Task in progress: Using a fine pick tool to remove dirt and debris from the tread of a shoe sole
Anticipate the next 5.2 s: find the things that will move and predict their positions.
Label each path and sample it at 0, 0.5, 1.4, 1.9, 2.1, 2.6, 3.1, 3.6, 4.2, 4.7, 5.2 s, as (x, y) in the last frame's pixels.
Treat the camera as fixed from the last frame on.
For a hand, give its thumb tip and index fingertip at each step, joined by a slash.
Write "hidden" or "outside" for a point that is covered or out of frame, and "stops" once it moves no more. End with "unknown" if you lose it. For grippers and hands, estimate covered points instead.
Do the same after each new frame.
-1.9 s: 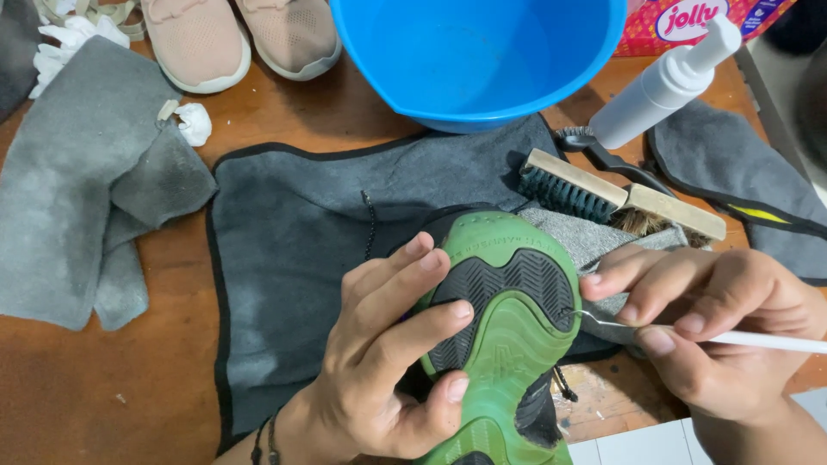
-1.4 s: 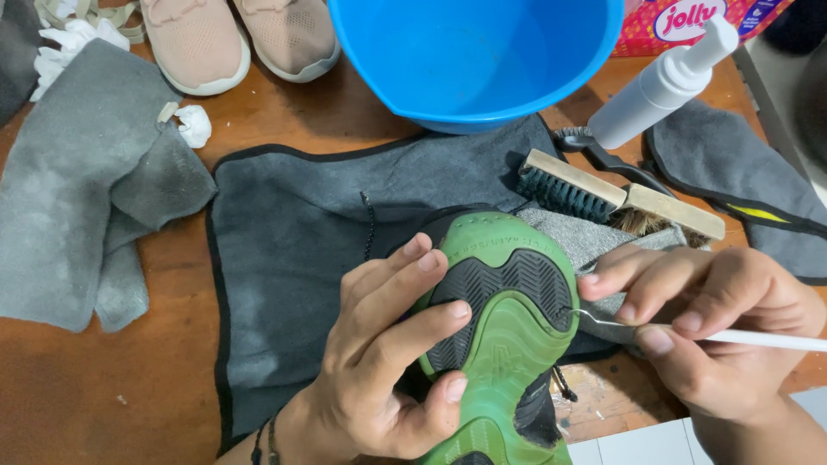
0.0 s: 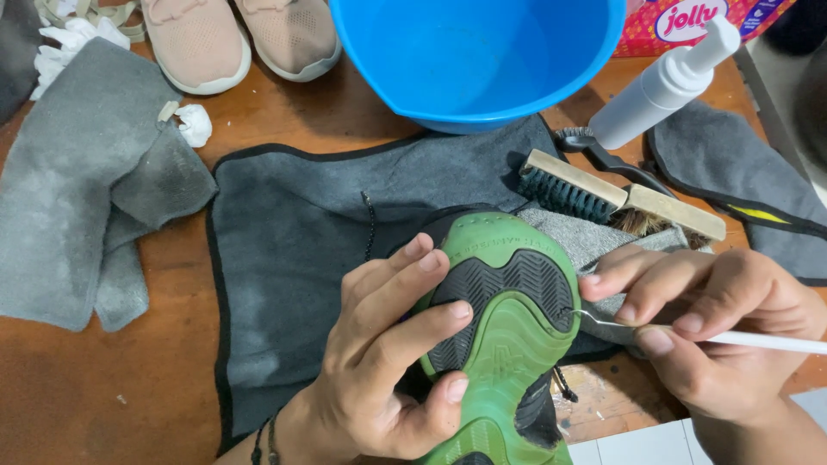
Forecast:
right hand: (647, 328)/(685, 330) (648, 329)/(685, 330) (650, 331)/(689, 332) (647, 332)/(688, 330) (647, 328)/(689, 330) (645, 328)/(685, 330) (646, 328)/(687, 330) (646, 330)/(687, 332) (644, 328)/(680, 329) (663, 338)/(675, 317) (639, 336)/(628, 331)

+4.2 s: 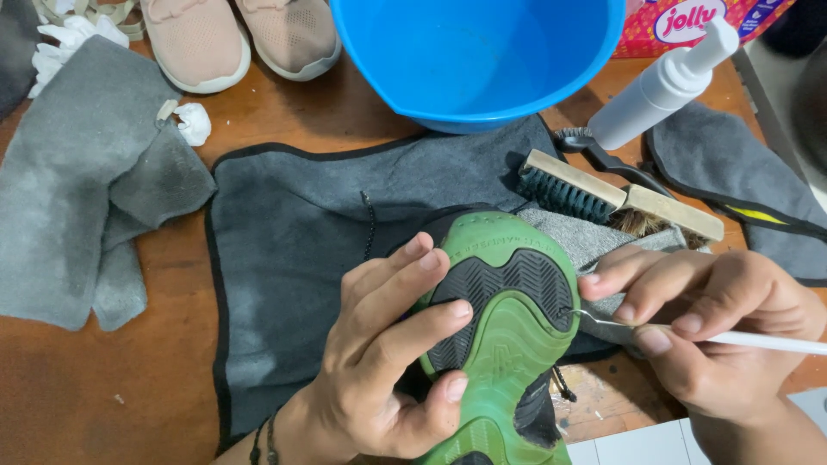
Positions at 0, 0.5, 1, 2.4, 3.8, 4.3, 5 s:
white-handled metal pick tool: (716, 337) (714, 346) (706, 345) (704, 358) stops
right hand: (644, 328)/(681, 329) (664, 337)/(675, 317) (639, 335)/(628, 330) (629, 339)/(625, 332) (631, 338)/(607, 334) (638, 339)/(607, 331) (639, 334)/(608, 329)

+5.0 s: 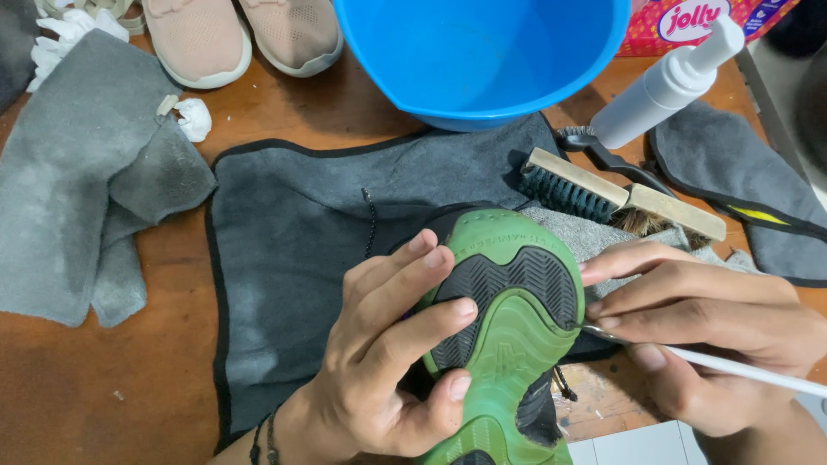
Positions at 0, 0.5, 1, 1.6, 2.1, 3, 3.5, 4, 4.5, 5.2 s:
right hand: (643, 333)/(611, 329) (638, 334)/(610, 333) (638, 336)/(610, 335) (641, 339)/(611, 327) (647, 338)/(613, 335) (641, 335)/(612, 330) (640, 335)/(611, 334) (632, 347)/(608, 335) (630, 343)/(604, 334) (635, 340)/(612, 335)

